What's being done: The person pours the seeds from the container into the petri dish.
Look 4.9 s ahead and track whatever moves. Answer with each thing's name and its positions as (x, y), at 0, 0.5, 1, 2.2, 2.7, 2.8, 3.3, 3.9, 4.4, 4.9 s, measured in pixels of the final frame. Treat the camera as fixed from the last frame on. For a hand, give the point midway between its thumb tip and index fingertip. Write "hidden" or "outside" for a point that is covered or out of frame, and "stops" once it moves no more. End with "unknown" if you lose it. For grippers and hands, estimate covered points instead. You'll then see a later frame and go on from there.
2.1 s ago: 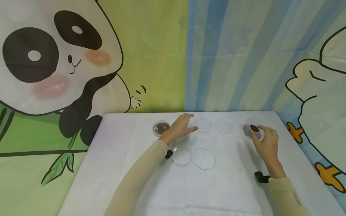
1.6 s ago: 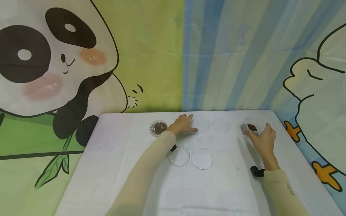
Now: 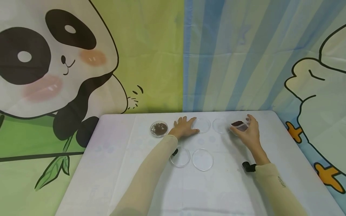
clear plastic seed container: (240, 125) (227, 121) (220, 120) (215, 120) (213, 120) (213, 120) (211, 120) stops
right hand: (240, 121) (227, 120) (220, 120) (214, 120) (213, 120) stops

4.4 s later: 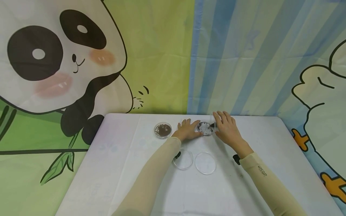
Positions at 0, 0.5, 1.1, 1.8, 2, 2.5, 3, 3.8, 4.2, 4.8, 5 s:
clear plastic seed container: (214, 123) (214, 123) (214, 123) (214, 123) (215, 123) (218, 123) (223, 123) (228, 124) (232, 124) (245, 128) (249, 130)

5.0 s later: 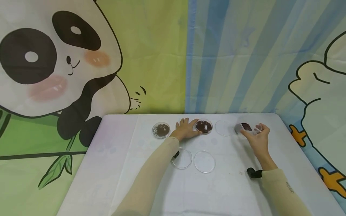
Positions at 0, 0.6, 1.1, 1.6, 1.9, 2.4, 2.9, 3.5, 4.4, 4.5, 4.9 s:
clear plastic seed container: (247, 127) (255, 130) stops
right hand: (252, 126) (260, 129) (262, 130) (264, 128) (261, 124) (238, 126) (227, 127) (226, 128) stops

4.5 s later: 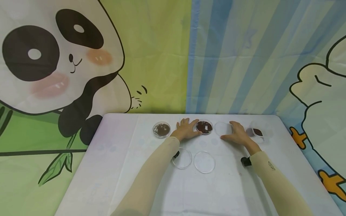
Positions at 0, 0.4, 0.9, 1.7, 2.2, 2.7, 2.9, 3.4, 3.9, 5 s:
clear petri dish lid: (223, 128) (223, 128) (221, 129) (221, 127) (219, 126) (217, 124) (215, 123) (211, 122) (207, 122) (203, 124)
right hand: (225, 129) (224, 129) (223, 130) (222, 127) (220, 126) (217, 123) (216, 122) (211, 120) (207, 121) (201, 125)

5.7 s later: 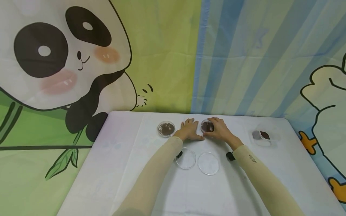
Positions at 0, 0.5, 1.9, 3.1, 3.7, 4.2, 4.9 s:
clear plastic seed container: (264, 135) (264, 135) (264, 135) (264, 135) (264, 136) (261, 135) (242, 136)
right hand: (205, 127) (205, 127) (220, 149) (274, 133) (271, 135) (267, 133) (245, 135)

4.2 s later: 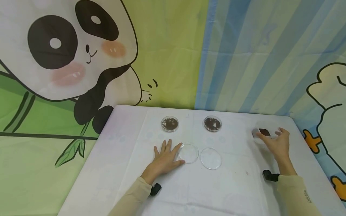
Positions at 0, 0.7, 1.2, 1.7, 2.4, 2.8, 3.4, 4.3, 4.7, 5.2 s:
clear plastic seed container: (264, 133) (245, 132) (230, 135) (220, 139) (212, 143) (208, 144) (204, 144) (203, 143) stops
right hand: (270, 131) (248, 131) (231, 135) (220, 139) (211, 142) (206, 144) (201, 145) (199, 147) stops

